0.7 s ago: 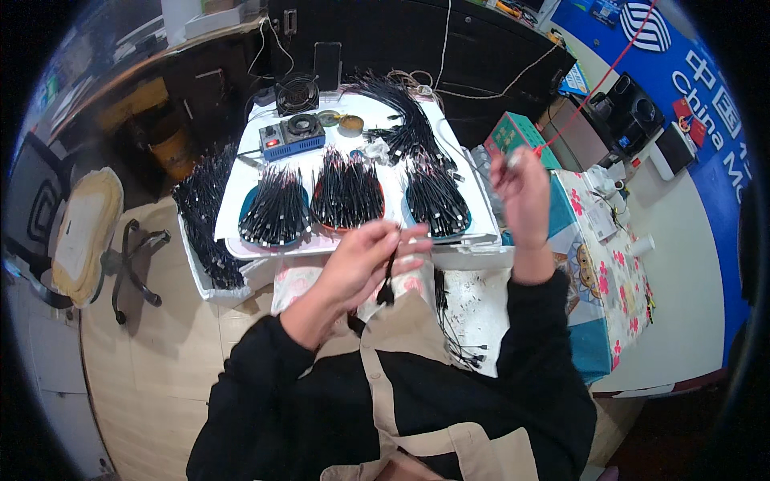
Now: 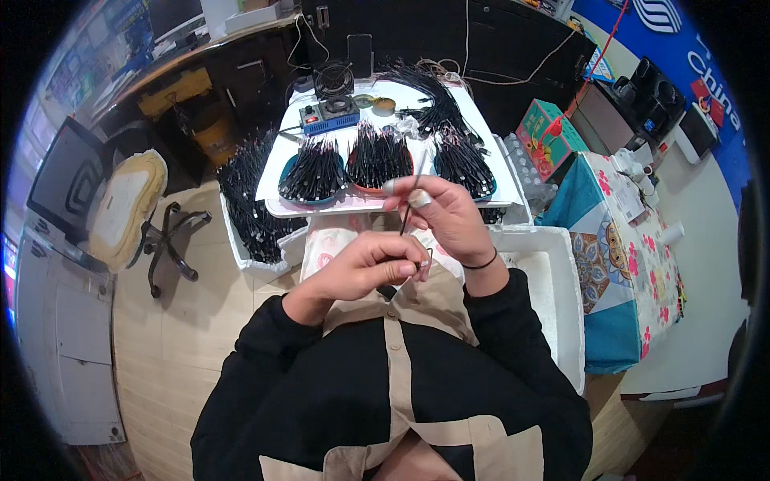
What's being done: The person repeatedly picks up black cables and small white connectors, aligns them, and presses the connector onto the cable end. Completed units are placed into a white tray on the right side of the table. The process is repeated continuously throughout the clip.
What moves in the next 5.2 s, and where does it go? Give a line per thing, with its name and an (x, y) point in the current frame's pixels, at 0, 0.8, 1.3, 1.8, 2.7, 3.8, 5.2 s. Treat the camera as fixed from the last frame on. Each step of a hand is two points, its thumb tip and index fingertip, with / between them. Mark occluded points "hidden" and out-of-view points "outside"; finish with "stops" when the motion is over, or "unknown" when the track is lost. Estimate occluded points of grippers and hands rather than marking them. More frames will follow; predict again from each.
small bunch of black cables: (401, 271) (360, 243) (376, 249) (383, 252) (384, 254) (381, 260) (383, 274)
left hand: (412, 268)/(418, 274) (364, 203)/(373, 198) (379, 215)/(389, 214) (390, 226)/(401, 228) (390, 231)/(401, 231) (390, 245)/(399, 249) (381, 265)/(392, 262)
right hand: (419, 198)/(399, 197) (371, 228)/(374, 217) (398, 215)/(398, 207) (417, 219)/(405, 204) (413, 202)/(402, 205) (418, 243)/(414, 228) (414, 262)/(406, 243)

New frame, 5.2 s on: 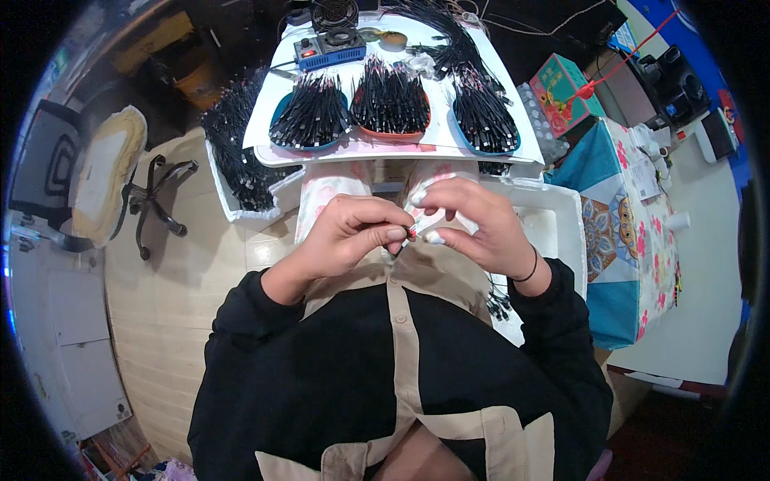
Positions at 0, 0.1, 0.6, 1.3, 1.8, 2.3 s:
small bunch of black cables: (401, 243) (402, 245) (386, 254) (396, 244) (400, 245) (396, 257)
right hand: (438, 230)/(432, 208) (430, 231)/(425, 214) (448, 214)/(448, 197) (440, 233)/(431, 220) (428, 242)/(419, 238) (430, 239)/(430, 231)

